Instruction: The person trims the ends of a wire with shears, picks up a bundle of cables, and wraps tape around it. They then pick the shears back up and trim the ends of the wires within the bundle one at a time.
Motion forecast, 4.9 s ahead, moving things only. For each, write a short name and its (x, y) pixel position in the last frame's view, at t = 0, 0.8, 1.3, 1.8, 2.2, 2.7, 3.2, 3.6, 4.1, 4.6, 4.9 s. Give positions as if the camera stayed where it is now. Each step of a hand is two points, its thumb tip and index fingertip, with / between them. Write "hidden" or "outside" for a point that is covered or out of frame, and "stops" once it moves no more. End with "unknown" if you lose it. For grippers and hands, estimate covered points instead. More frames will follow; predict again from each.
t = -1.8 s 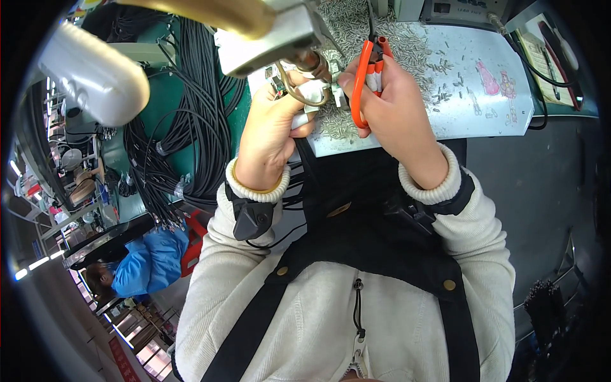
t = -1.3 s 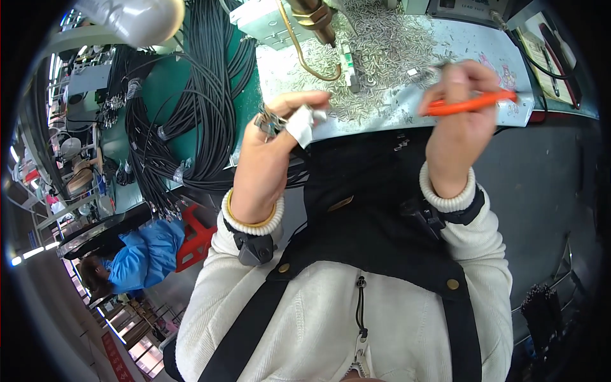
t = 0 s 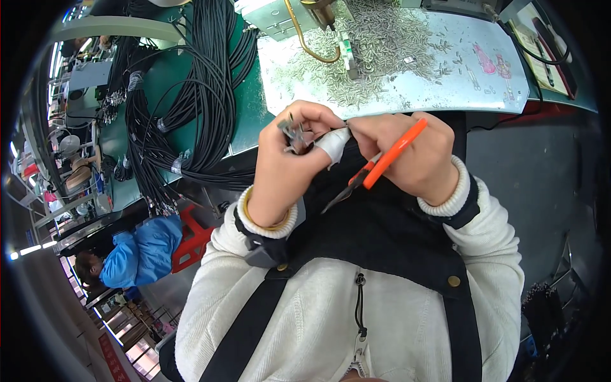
orange-handled shears: (380, 164) (365, 138) (379, 40) (376, 41) (385, 52) (377, 119) (406, 97) (397, 104) (370, 155) (388, 166) (397, 150)
small bunch of black cables with connectors: (300, 138) (291, 105) (302, 75) (299, 72) (298, 84) (330, 136) (325, 137) (319, 137) (302, 126) (308, 130) (313, 142)
left hand: (339, 137)/(337, 121) (324, 99)/(328, 92) (325, 53)/(331, 50) (325, 55)/(323, 52) (322, 69)/(332, 60) (349, 143)/(360, 106) (349, 149)/(345, 122) (345, 141)/(336, 122) (331, 132)/(325, 113) (332, 148)/(336, 131) (342, 141)/(336, 126)
right hand: (367, 138)/(358, 125) (347, 142)/(365, 140) (354, 45)/(358, 53) (352, 49)/(355, 53) (360, 53)/(362, 56) (352, 123)/(352, 109) (361, 108)/(377, 124) (365, 96)/(374, 128) (350, 132)/(348, 128) (370, 137)/(360, 124) (367, 137)/(364, 126)

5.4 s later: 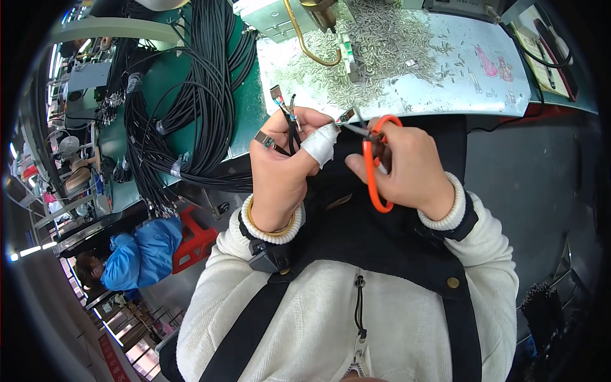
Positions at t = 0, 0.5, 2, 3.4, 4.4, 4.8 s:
orange-handled shears: (374, 153) (367, 144) (391, 60) (383, 165) (392, 166) (403, 145)
small bunch of black cables with connectors: (292, 138) (297, 110) (300, 101) (294, 135) (295, 138) (295, 145)
left hand: (330, 133)/(323, 119) (325, 108)/(325, 100) (319, 75)/(328, 68) (331, 142)/(336, 122) (335, 154)/(339, 136) (341, 138)/(339, 122)
right hand: (356, 159)/(372, 144) (347, 146)/(363, 148) (364, 63)/(366, 65) (370, 143)/(355, 125) (375, 140)/(367, 130) (368, 131)/(367, 121)

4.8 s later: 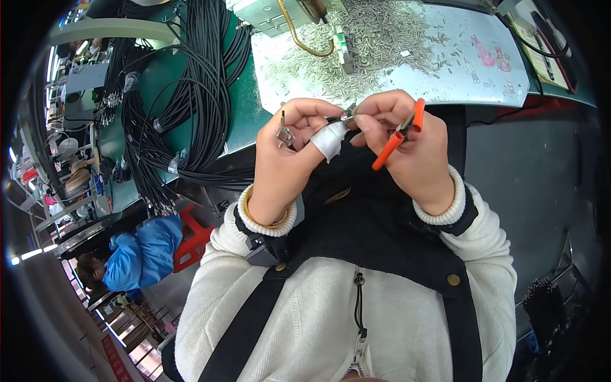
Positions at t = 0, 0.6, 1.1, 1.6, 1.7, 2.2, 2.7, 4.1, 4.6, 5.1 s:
orange-handled shears: (400, 136) (366, 148) (402, 95) (372, 32) (374, 33) (374, 34) (398, 76) (377, 157) (391, 158) (393, 129)
small bunch of black cables with connectors: (290, 138) (277, 133) (290, 78) (295, 68) (294, 68) (293, 70) (312, 106) (309, 128) (305, 132) (302, 134)
left hand: (337, 130)/(335, 114) (327, 121)/(325, 105) (321, 67)/(325, 57) (319, 48)/(321, 45) (319, 51)/(319, 48) (322, 53)/(319, 48) (323, 110)/(335, 92) (326, 135)/(332, 117) (322, 137)/(331, 120) (331, 136)/(331, 118)
right hand: (364, 122)/(363, 112) (348, 153)/(369, 145) (363, 98)/(369, 108) (344, 38)/(350, 47) (346, 40)/(353, 48) (346, 44)/(353, 48) (363, 79)/(363, 92) (354, 128)/(351, 114) (364, 127)/(354, 114) (357, 126)/(362, 119)

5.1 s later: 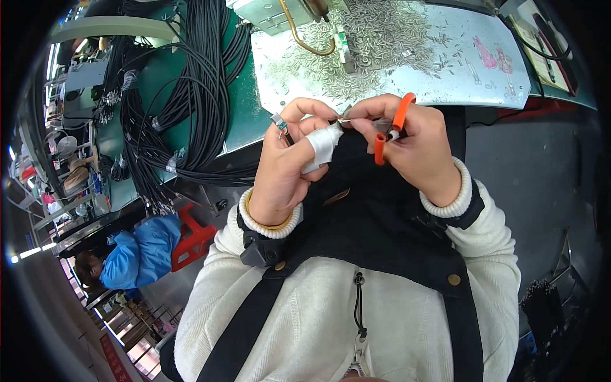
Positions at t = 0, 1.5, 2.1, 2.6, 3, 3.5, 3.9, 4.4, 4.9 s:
orange-handled shears: (393, 129) (395, 103) (373, 29) (371, 32) (388, 57) (397, 83) (360, 122) (373, 117) (381, 128)
small bunch of black cables with connectors: (301, 134) (286, 81) (294, 71) (295, 73) (299, 84) (306, 104) (331, 129) (334, 118) (322, 119)
left hand: (330, 135)/(331, 117) (314, 69)/(319, 64) (316, 50)/(321, 44) (319, 53)/(318, 45) (319, 82)/(322, 75) (322, 103)/(330, 94) (348, 120)/(354, 108) (333, 126)/(329, 103) (334, 126)/(329, 97)
right hand: (357, 126)/(362, 119) (358, 106)/(366, 121) (347, 38)/(351, 46) (346, 41)/(352, 46) (357, 63)/(357, 75) (363, 87)/(363, 95) (343, 122)/(351, 119) (349, 126)/(348, 128) (365, 111)/(357, 101)

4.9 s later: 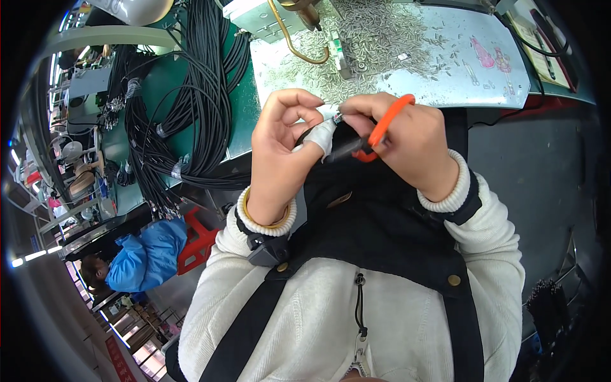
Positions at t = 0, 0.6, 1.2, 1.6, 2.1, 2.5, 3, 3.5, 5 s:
orange-handled shears: (378, 134) (396, 118) (362, 145) (393, 65) (366, 36) (365, 37) (430, 82) (441, 107) (222, 127)
small bunch of black cables with connectors: (320, 126) (333, 119) (335, 112) (303, 110) (298, 105) (298, 108) hidden hidden hidden
thick bundle of black cables: hidden hidden hidden hidden hidden hidden hidden (209, 100) (136, 177)
left hand: (331, 133)/(326, 105) (332, 129)/(328, 110) (327, 117)/(326, 101) (313, 60)/(322, 52) (313, 59)/(315, 53) (319, 59)/(319, 53) (294, 106)/(280, 81) (220, 120)/(192, 111) (72, 218)/(72, 212)
right hand: (361, 117)/(353, 107) (355, 117)/(358, 113) (350, 151)/(370, 144) (359, 68)/(365, 79) (342, 44)/(346, 51) (342, 45)/(347, 51) (385, 67)/(390, 74) (413, 94)/(417, 109) (226, 135)/(221, 130)

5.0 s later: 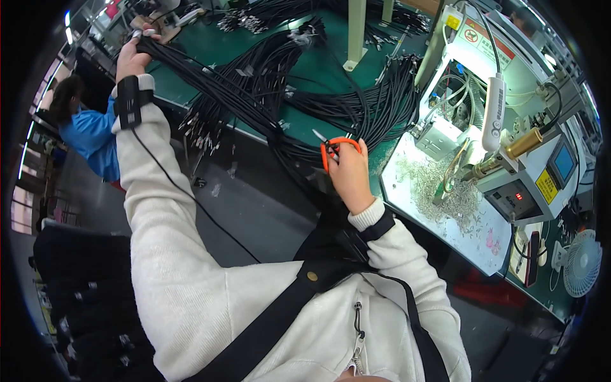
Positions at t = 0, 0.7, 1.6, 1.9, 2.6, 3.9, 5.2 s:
orange-handled shears: (336, 148) (301, 195) (365, 229) (388, 236) (383, 238) (409, 242) (454, 269)
thick bundle of black cables: (215, 86) (263, 145) (338, 193) (320, 185) (364, 204) (373, 207) (401, 225)
left hand: (141, 31)/(149, 27) (270, 118)/(275, 91) (359, 209)/(369, 190) (354, 198)/(361, 181) (387, 222)/(393, 208) (389, 226)/(392, 215) (401, 237)/(412, 228)
right hand: (331, 155)/(332, 149) (289, 202)/(295, 195) (350, 223)/(347, 221) (367, 225)/(361, 221) (369, 241)/(370, 234) (387, 235)/(391, 233) (422, 265)/(439, 222)

